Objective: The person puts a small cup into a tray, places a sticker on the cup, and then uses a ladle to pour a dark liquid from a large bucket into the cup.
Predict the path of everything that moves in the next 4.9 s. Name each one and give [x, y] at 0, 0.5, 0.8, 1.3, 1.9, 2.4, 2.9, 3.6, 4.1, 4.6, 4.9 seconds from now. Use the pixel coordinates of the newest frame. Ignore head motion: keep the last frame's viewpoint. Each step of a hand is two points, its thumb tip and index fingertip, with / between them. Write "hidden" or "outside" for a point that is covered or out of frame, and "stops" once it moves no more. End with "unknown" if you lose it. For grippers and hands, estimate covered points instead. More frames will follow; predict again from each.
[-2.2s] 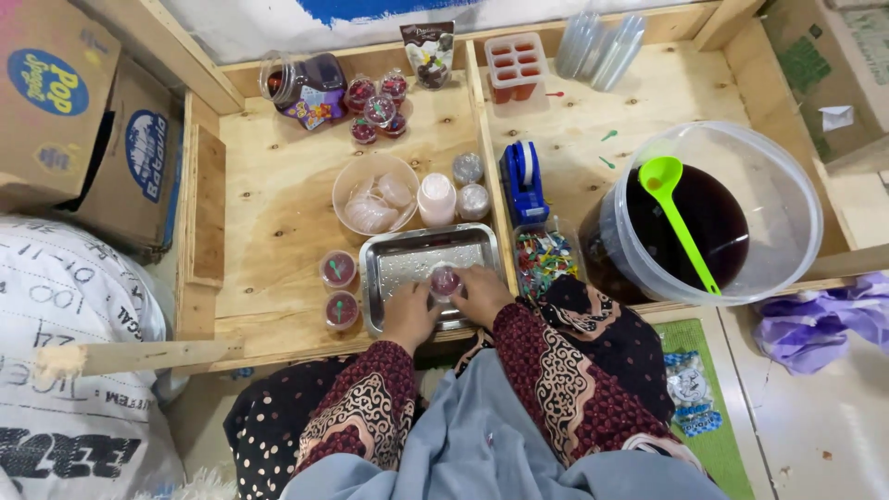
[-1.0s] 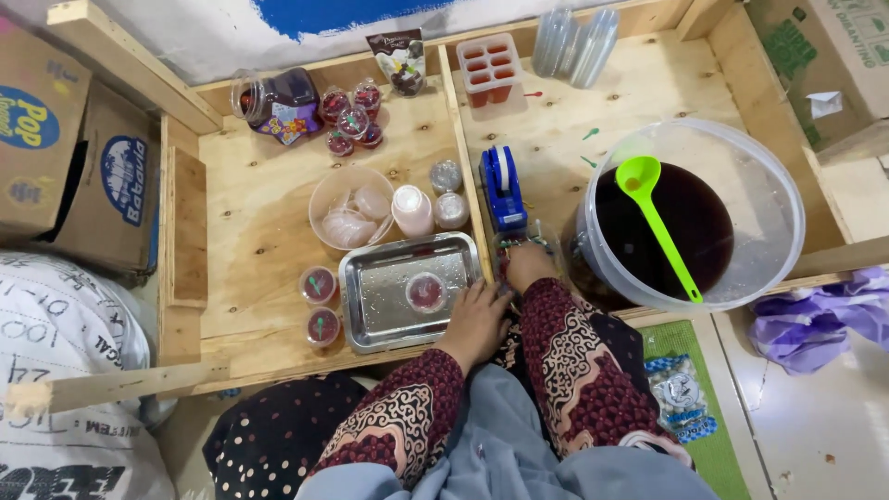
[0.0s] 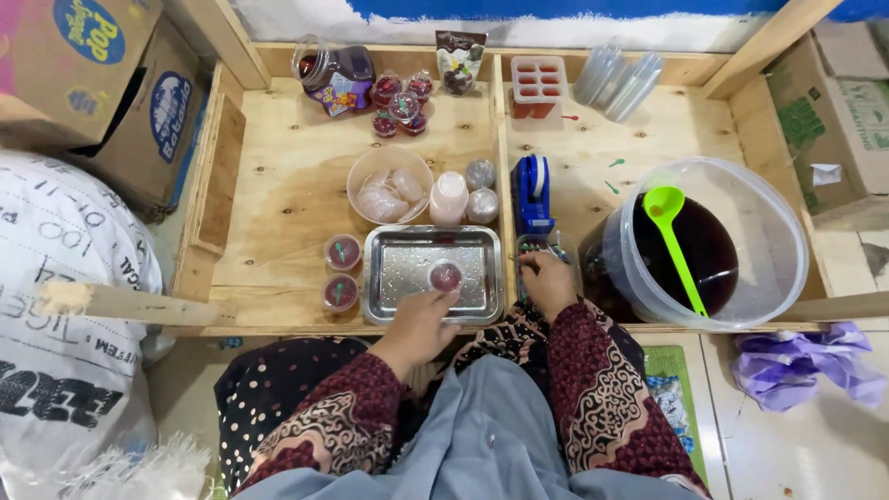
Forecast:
tiny green plastic spoon: [518, 258] [450, 278] hidden hidden hidden hidden [443, 272] stops
strip of clear tape: hidden hidden hidden hidden hidden hidden hidden [538, 214] [546, 214] [544, 228] [542, 232]
left hand: [459, 329]/[457, 297] [422, 310]/[421, 292] [427, 306]/[427, 287] [430, 309]/[432, 286] [432, 309]/[432, 285] [434, 310]/[434, 286] [435, 308]/[437, 284] [526, 281]/[529, 252] stops
right hand: [527, 268]/[520, 258] [455, 282]/[448, 273] [456, 279]/[450, 281] [452, 272]/[448, 268] [445, 285]/[452, 278] [449, 283]/[452, 279] [537, 229]/[541, 225] [535, 218]/[538, 219] [545, 215]/[545, 221] [547, 229]/[546, 232] [540, 236]/[540, 240]

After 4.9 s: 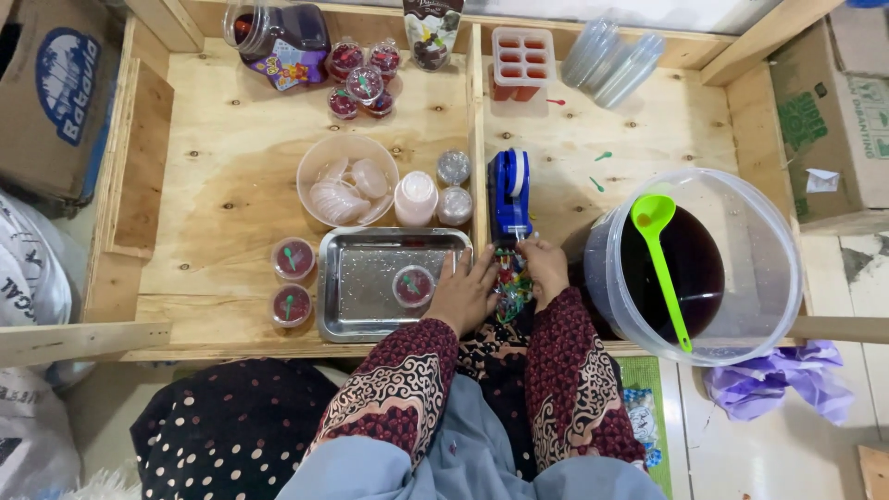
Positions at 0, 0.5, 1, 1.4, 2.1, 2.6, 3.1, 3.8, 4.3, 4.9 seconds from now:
strip of clear tape: [521, 237] [516, 236] hidden hidden [405, 299] [406, 307] [413, 296] [415, 284] [414, 284] hidden
left hand: [499, 296]/[498, 264] [497, 294]/[496, 263] [449, 343]/[456, 310] [404, 369]/[406, 335] [399, 301]/[400, 291] [404, 310]/[404, 304] [407, 300]/[408, 296] [400, 304]/[402, 293] [400, 307]/[408, 293] [401, 311]/[413, 293]
right hand: [519, 242]/[518, 246] [512, 238]/[514, 240] [519, 243]/[516, 249] [527, 246]/[520, 249] [413, 308]/[410, 303] [413, 313]/[412, 309] [420, 298]/[419, 293] [431, 283]/[438, 285] [427, 281]/[432, 284] [426, 283]/[431, 284]

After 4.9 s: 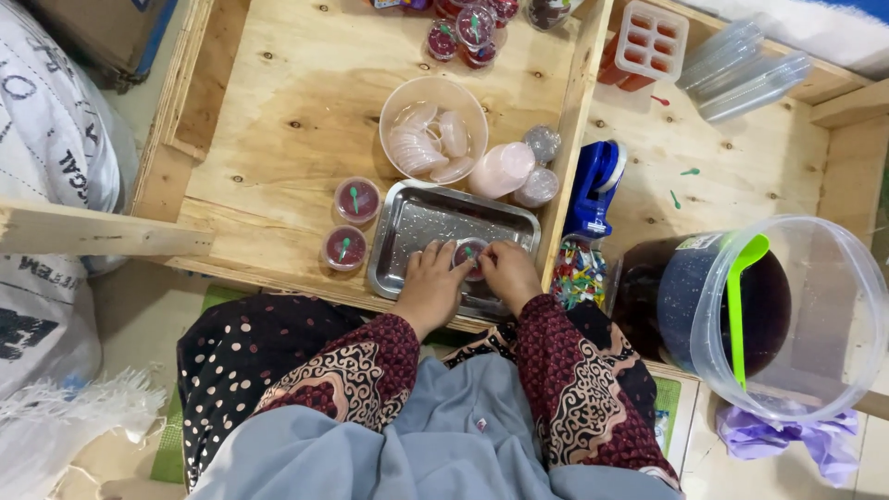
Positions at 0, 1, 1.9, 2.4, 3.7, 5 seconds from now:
small lidded cup of dark red jelly: [471, 257] [471, 259] [472, 259] [470, 260] [375, 251] [296, 230]
tiny green plastic spoon: [471, 254] [467, 254] [468, 254] [468, 255] [374, 249] [295, 228]
left hand: [456, 283]/[470, 267] [455, 289]/[467, 267] [460, 288]/[469, 267] [459, 289]/[468, 268] [362, 257]/[367, 221] [284, 220]/[292, 210]
right hand: [482, 258]/[485, 260] [473, 259]/[485, 255] [472, 258]/[485, 255] [476, 257]/[482, 255] [413, 255]/[410, 231] [311, 247]/[316, 229]

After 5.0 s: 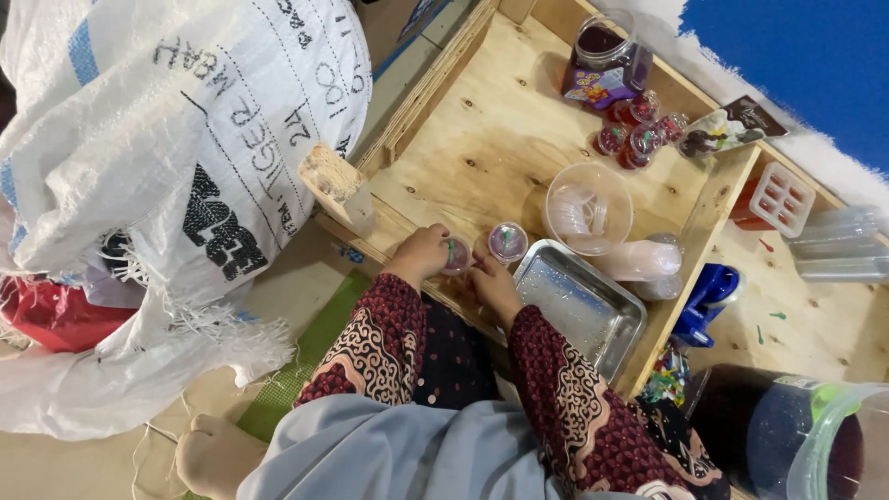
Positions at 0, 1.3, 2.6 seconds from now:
left hand: [446, 242]/[447, 234] [449, 255]/[445, 234] [588, 348]/[602, 323]
right hand: [460, 273]/[462, 257] [501, 303]/[499, 284] [651, 306]/[669, 296]

